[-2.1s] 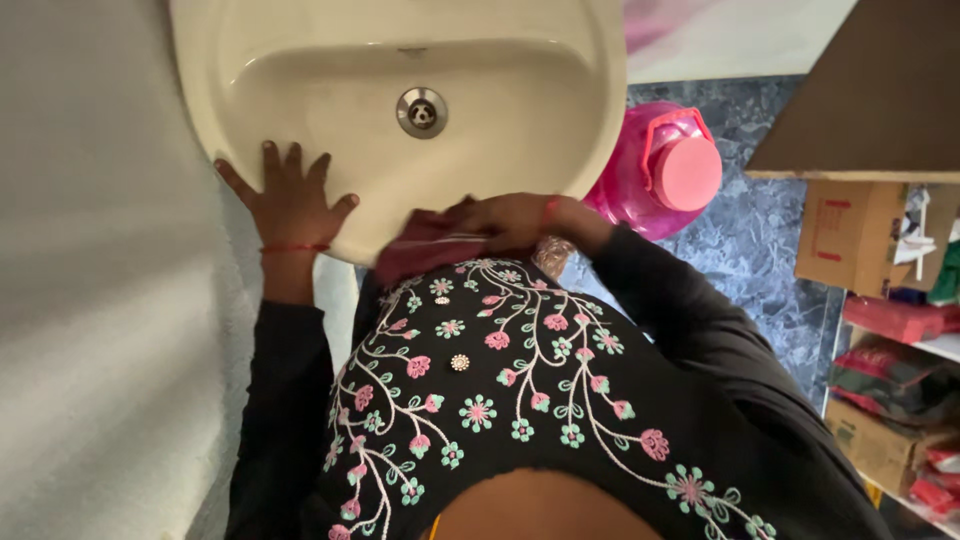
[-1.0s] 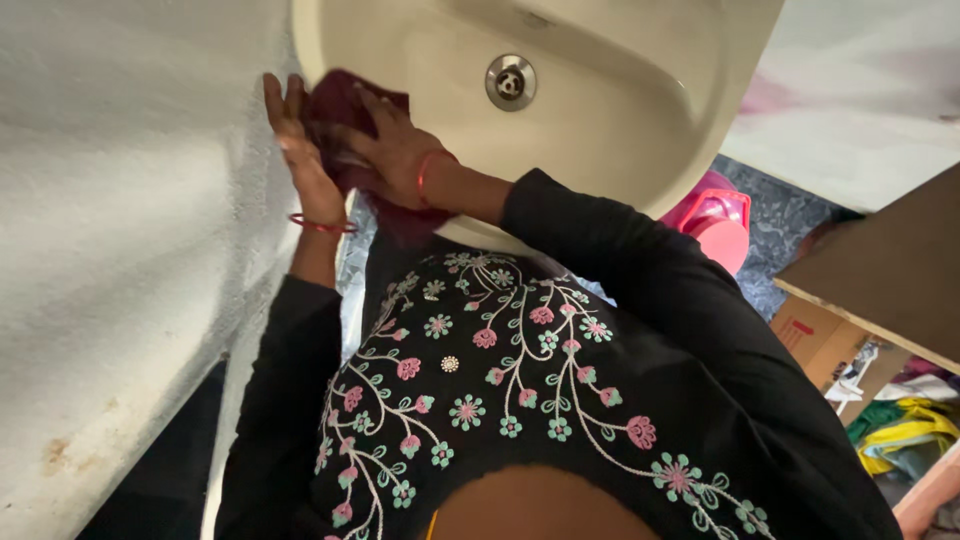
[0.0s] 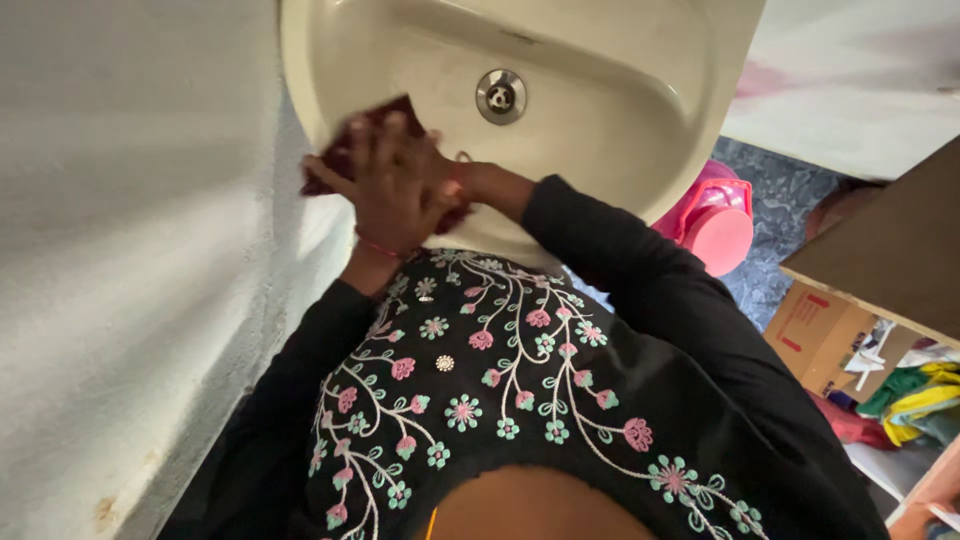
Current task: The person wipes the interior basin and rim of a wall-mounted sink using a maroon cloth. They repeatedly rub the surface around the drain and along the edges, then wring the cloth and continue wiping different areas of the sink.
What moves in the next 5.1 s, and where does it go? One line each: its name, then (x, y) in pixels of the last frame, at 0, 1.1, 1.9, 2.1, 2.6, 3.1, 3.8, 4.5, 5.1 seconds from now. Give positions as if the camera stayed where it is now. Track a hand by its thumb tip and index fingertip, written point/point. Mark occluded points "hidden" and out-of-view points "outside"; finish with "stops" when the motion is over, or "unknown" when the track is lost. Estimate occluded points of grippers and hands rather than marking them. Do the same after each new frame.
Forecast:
maroon cloth: (375, 153) (467, 101) (439, 127) (430, 102) (492, 129) (514, 146) (632, 152) (583, 181) (567, 154)
left hand: (451, 183)/(430, 130) (463, 203)/(448, 144) (475, 185)/(438, 119) (473, 184)/(438, 122) (469, 186)/(437, 128) (457, 187)/(432, 139) (458, 205)/(440, 166) (481, 168)/(477, 167) (489, 157)/(485, 145)
right hand: (382, 197)/(354, 150) (451, 142)/(429, 90) (428, 182)/(397, 128) (421, 148)/(398, 94) (470, 167)/(463, 100) (490, 193)/(473, 143) (575, 186)/(584, 165) (556, 225)/(546, 221) (542, 195)/(542, 170)

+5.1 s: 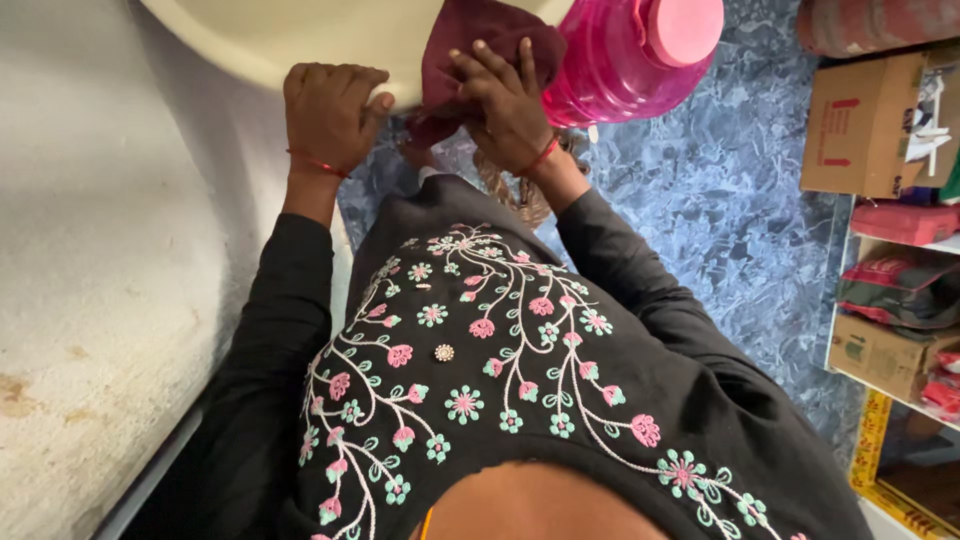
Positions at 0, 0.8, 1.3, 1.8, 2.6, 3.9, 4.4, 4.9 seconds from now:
maroon cloth: (483, 60) (541, 18) outside (494, 22) (454, 132) outside (400, 16) (344, 94)
left hand: (386, 96)/(379, 82) (435, 173)/(435, 125) (504, 189)/(534, 136) (501, 185)/(529, 135) (383, 187)/(328, 108) (311, 133)/(267, 79) (294, 153)/(271, 122) (311, 171)/(285, 114)
right hand: (471, 119)/(459, 89) (517, 41)/outside outside unknown

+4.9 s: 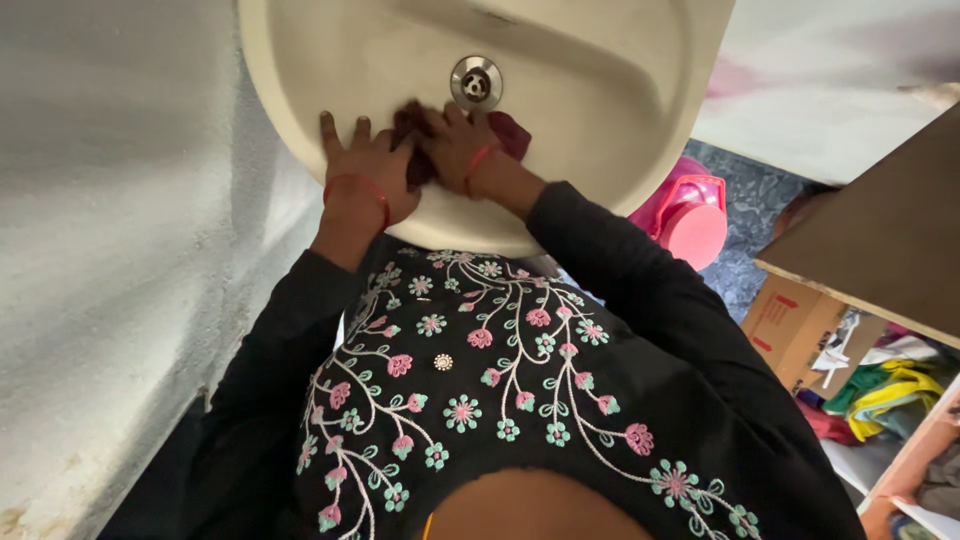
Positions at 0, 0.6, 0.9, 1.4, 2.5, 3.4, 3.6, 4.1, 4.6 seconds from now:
maroon cloth: (458, 141) (518, 122) (484, 94) (490, 98) (536, 114) (477, 92) (500, 100) (503, 102) (513, 105)
right hand: (435, 167)/(418, 121) (511, 159)/(519, 125) (480, 137)/(480, 91) (486, 133)/(478, 96) (493, 139)/(511, 91) (483, 143)/(475, 108) (488, 137)/(482, 106) (488, 143)/(472, 99) (486, 142)/(473, 92)

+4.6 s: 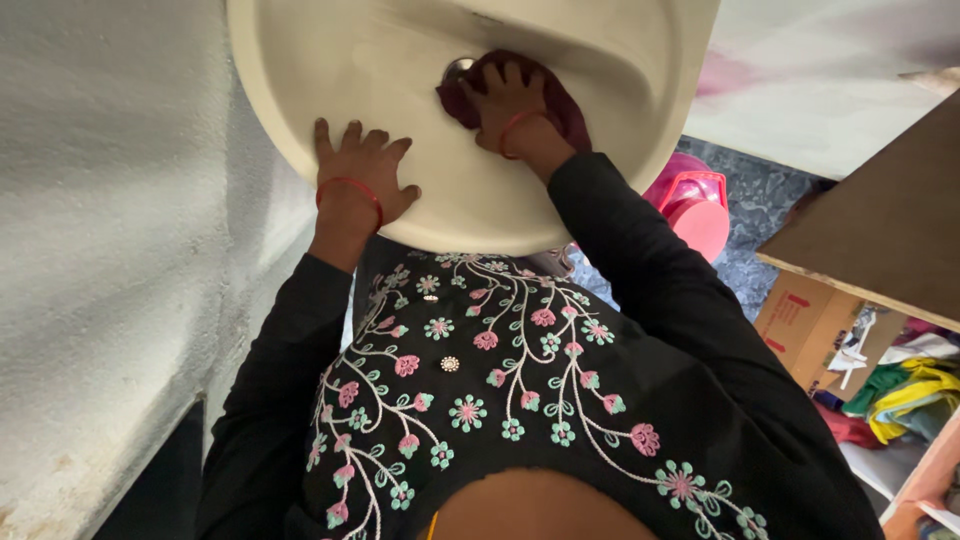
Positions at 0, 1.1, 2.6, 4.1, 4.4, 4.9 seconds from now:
maroon cloth: (510, 99) (589, 156) (525, 156) hidden (623, 125) (549, 158)
left hand: (413, 192)/(402, 141) (418, 170)/(411, 164) (502, 166)/(487, 119) (563, 221)/(577, 168) (554, 220)/(574, 166) (494, 211)/(485, 150)
right hand: (485, 137)/(469, 88) (543, 186)/(559, 169) (539, 152)/(535, 143) (617, 80)/(629, 85) (603, 131)/(640, 104) (509, 200)/(531, 152)

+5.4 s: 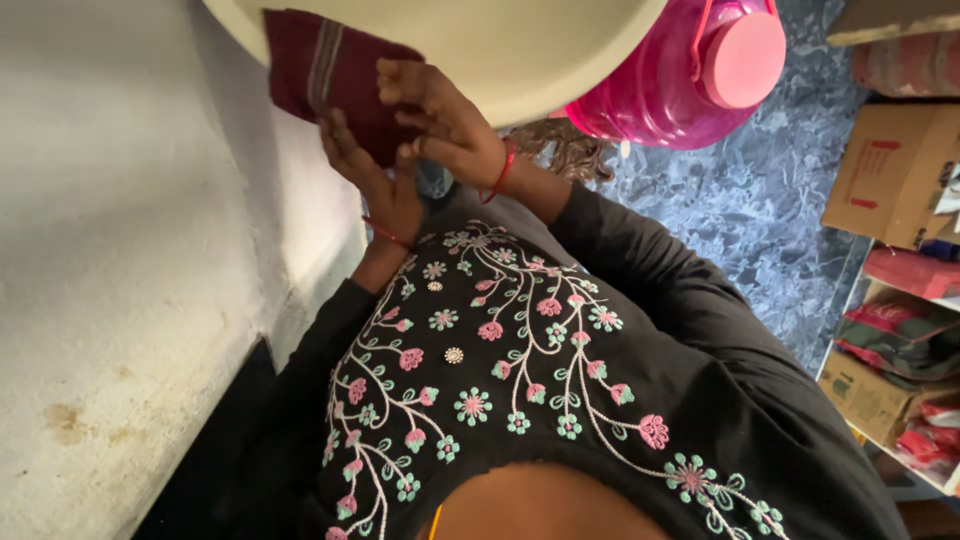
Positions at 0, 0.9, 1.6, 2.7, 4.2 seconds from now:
maroon cloth: (342, 81) (206, 50) outside outside (467, 56)
left hand: (403, 147)/(333, 114) (237, 19)/outside outside outside (381, 59)/(356, 11)
right hand: (424, 142)/(396, 80) (398, 224)/(363, 172) (407, 115)/(393, 65) (509, 32)/outside (409, 136)/(384, 48)

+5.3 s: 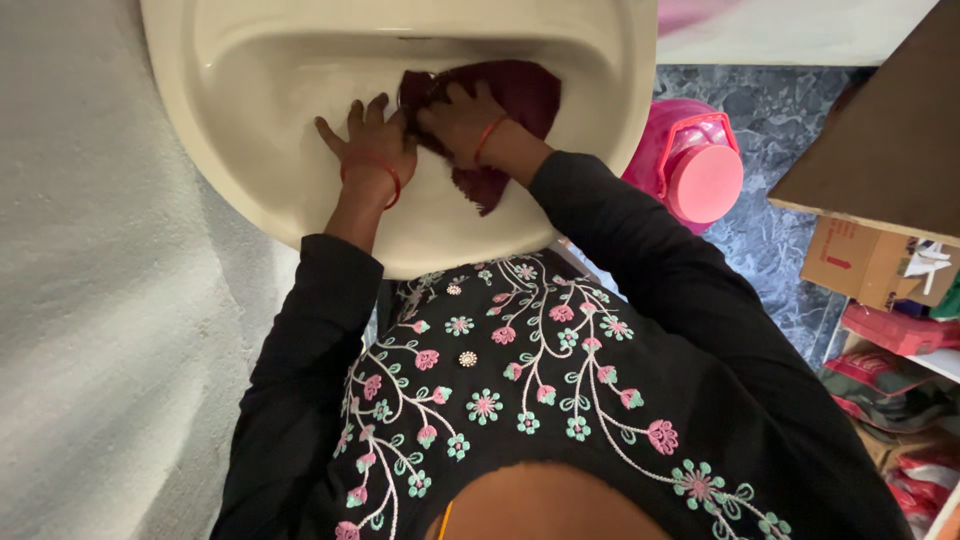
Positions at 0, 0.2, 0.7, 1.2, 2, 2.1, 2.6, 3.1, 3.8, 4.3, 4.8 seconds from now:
maroon cloth: (489, 120) (496, 154) (476, 183) (442, 183) (546, 100) (556, 107) (480, 143) (486, 10) (401, 9) (527, 22) outside
left hand: (408, 142)/(404, 112) (405, 150)/(407, 113) (404, 135)/(406, 103) (371, 159)/(341, 128) (409, 166)/(378, 133) (411, 167)/(380, 135) (412, 169)/(384, 139) (410, 170)/(383, 137) (414, 177)/(382, 123) (407, 176)/(379, 131) (408, 171)/(383, 126)
right hand: (451, 159)/(427, 123) (460, 189)/(418, 171) (461, 248)/(450, 228) (415, 239)/(388, 216) (502, 132)/(509, 72) (511, 135)/(525, 80) (484, 119)/(484, 83) (464, 51)/outside (407, 62)/outside (510, 44)/outside (325, 12)/outside

